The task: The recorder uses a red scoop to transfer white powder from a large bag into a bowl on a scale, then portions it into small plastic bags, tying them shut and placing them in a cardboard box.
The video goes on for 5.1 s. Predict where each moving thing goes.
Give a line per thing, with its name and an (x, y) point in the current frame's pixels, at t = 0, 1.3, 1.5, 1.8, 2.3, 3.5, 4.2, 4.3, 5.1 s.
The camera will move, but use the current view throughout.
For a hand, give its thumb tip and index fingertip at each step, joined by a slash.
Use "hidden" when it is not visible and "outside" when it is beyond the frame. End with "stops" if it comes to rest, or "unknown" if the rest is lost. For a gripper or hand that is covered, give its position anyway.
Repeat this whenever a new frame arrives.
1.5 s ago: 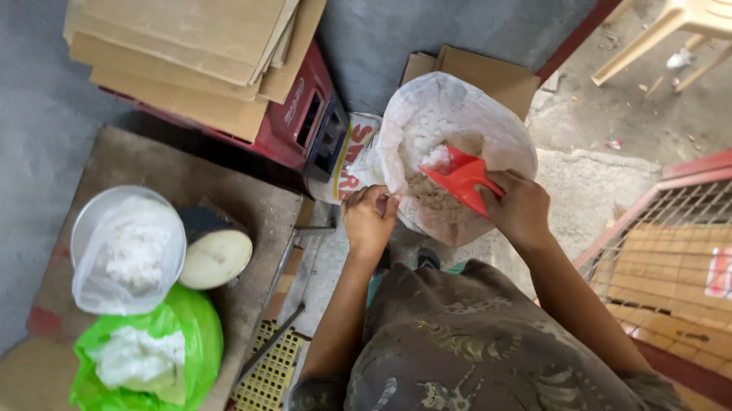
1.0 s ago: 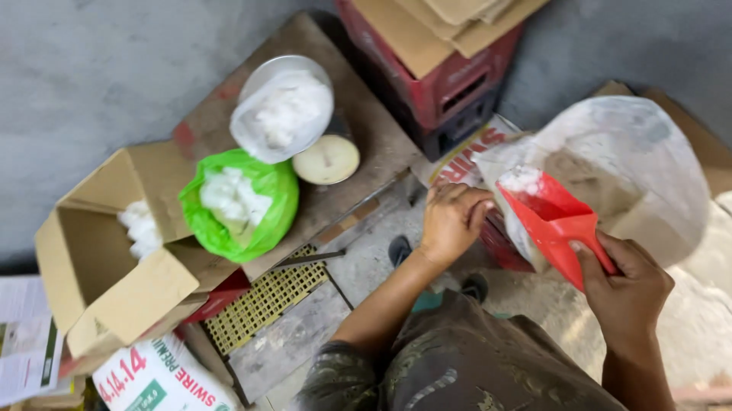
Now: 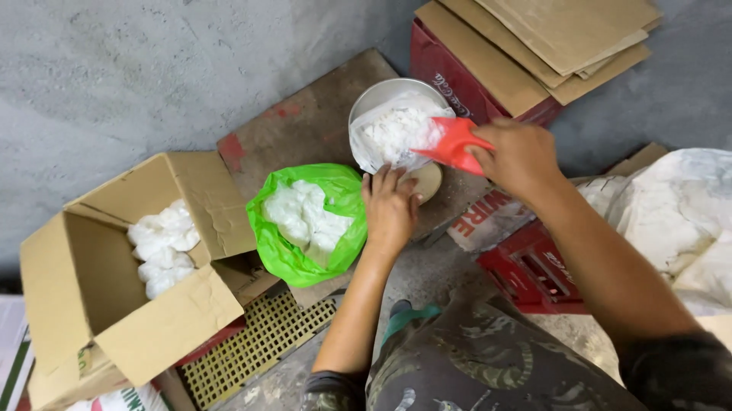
red plastic scoop: (455, 144) (637, 321) (704, 350) outside outside outside outside outside outside
left hand: (416, 194)/(413, 180) (564, 312)/(566, 289) (597, 324)/(600, 302) (629, 307)/(636, 286) (654, 253)/(663, 220) (658, 257)/(666, 211) (651, 255)/(660, 210) (653, 253)/(665, 209) (657, 290)/(667, 251)
right hand: (469, 148)/(477, 136) (668, 339)/(674, 330) (731, 374)/outside outside outside outside outside outside outside

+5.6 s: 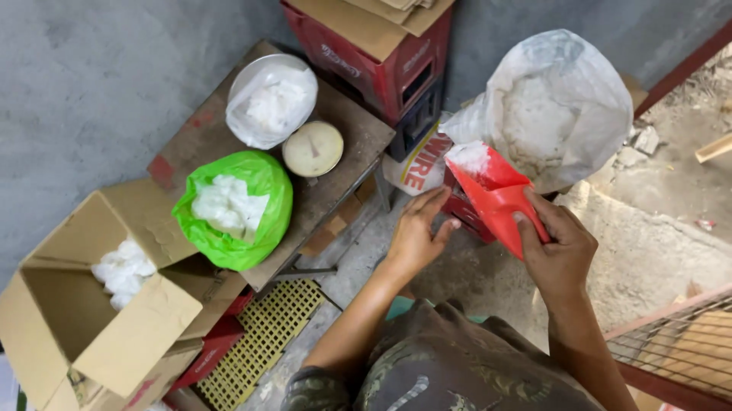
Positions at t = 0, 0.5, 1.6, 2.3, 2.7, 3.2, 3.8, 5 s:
red plastic scoop: (494, 194) (378, 180) (245, 113) (475, 148) (526, 147) (517, 153) stops
small plastic bag of white powder: (272, 104) (272, 104) (272, 104) (272, 104) (272, 104) (272, 104) (272, 104) (229, 113)
left hand: (457, 225)/(447, 191) (373, 219)/(356, 183) (291, 175)/(263, 146) (462, 193)/(449, 157) (480, 197)/(468, 162) (427, 201)/(409, 170) (245, 175)/(211, 159) (178, 90)/(169, 88)
right hand: (521, 216)/(533, 191) (414, 192)/(415, 166) (282, 118)/(267, 101) (502, 161)/(512, 135) (530, 161)/(544, 135) (454, 166)/(461, 140) (314, 124)/(309, 96) (208, 73)/(192, 55)

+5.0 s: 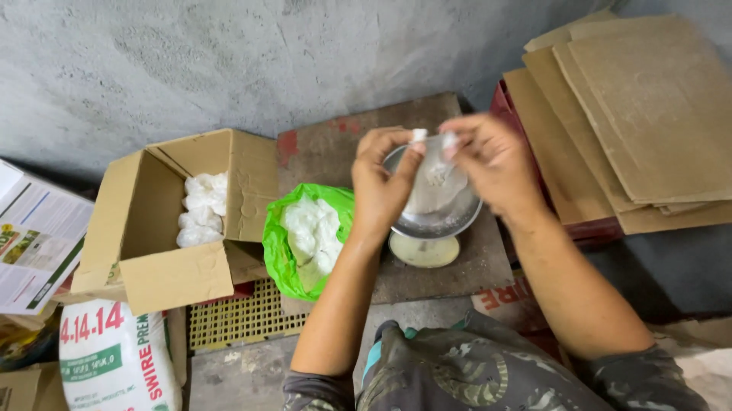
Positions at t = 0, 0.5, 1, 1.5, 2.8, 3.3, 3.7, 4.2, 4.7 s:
small plastic bag of white powder: (435, 179) (441, 154) (467, 175) (468, 182) (440, 173) (437, 178) (431, 193) stops
left hand: (419, 146)/(413, 138) (453, 185)/(400, 111) (471, 173)/(470, 165) (470, 143)/(483, 133) (425, 172)/(428, 160) (432, 178)/(427, 175) (429, 179)/(429, 179) (431, 177)/(428, 172) (425, 177)/(423, 179)
right hand: (450, 143)/(451, 124) (439, 113)/(441, 108) (530, 126)/(533, 118) (453, 230)/(447, 224) (430, 182)/(435, 172) (444, 182)/(446, 171) (442, 182)/(447, 174) (440, 181)/(442, 171) (436, 184)/(437, 180)

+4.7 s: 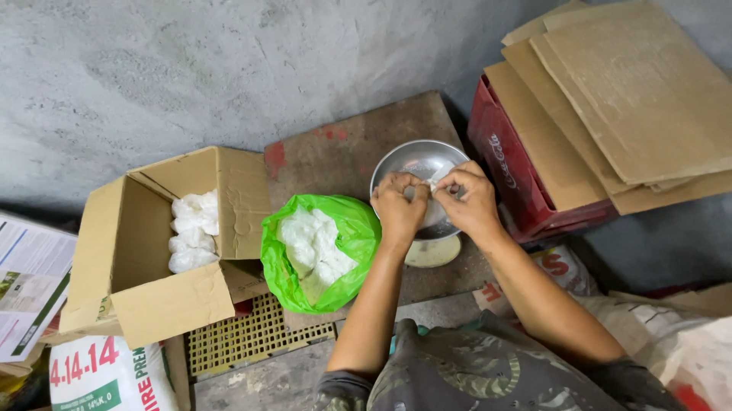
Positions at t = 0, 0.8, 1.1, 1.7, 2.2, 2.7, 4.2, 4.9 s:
small plastic bag of white powder: (431, 200) (439, 194) (456, 186) (389, 231) (221, 351) (201, 306) (230, 236) (230, 236)
left hand: (424, 184)/(422, 185) (435, 212)/(415, 184) (452, 206)/(436, 179) (372, 259)/(359, 257) (180, 397)/(163, 399) (150, 329)/(141, 327) (198, 238)/(194, 225) (268, 261)/(272, 243)
right hand: (436, 190)/(438, 186) (476, 175)/(477, 166) (489, 184)/(475, 167) (406, 223)/(398, 216) (209, 346)/(198, 343) (184, 294)/(175, 290) (214, 237)/(224, 223) (281, 259)/(292, 244)

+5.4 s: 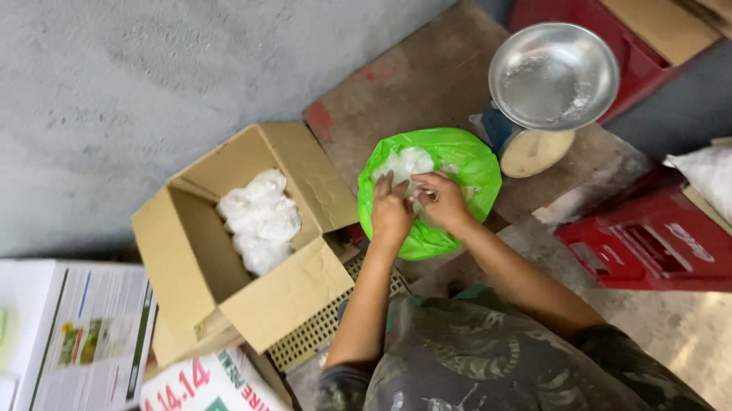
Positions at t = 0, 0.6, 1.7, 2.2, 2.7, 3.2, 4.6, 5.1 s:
empty clear plastic bag: (407, 171) (431, 183) (428, 342) (511, 274) (525, 287) (506, 318) (496, 341) (494, 331)
left hand: (407, 200)/(406, 181) (403, 204)/(398, 189) (376, 361)/(378, 357) (430, 315)/(443, 298) (442, 319)/(443, 308) (476, 311)/(463, 299) (438, 333)/(455, 326) (455, 312)/(456, 314)
right hand: (414, 193)/(412, 179) (443, 197)/(438, 173) (459, 269)/(454, 266) (545, 202)/(535, 199) (530, 209)/(525, 202) (507, 315)/(507, 315) (484, 308)/(481, 312) (498, 303)/(492, 299)

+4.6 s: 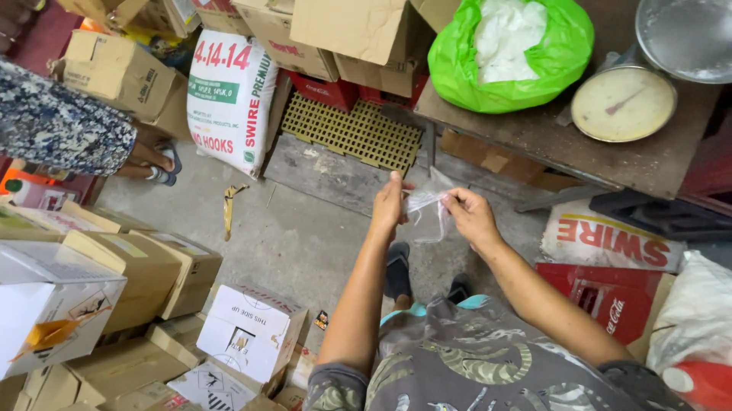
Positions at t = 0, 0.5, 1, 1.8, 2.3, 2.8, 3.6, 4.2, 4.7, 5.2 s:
red plastic scoop: (703, 385) (703, 385) (703, 385) (703, 385) (703, 385) (703, 385) (703, 385) (703, 385) outside outside
empty clear plastic bag: (428, 210) (432, 218) (460, 208) (625, 186) (723, 82) (712, 51) (701, 59) (729, 58) stops
left hand: (397, 175)/(412, 189) (422, 186)/(420, 192) (429, 206)/(434, 206) (599, 171)/(622, 136) (659, 81)/(694, 49) (648, 58)/(681, 30) (673, 90)/(690, 52) outside outside outside
right hand: (444, 199)/(438, 201) (455, 222)/(453, 217) (503, 192)/(490, 185) (687, 189)/(672, 187) outside outside (731, 106)/outside outside outside outside

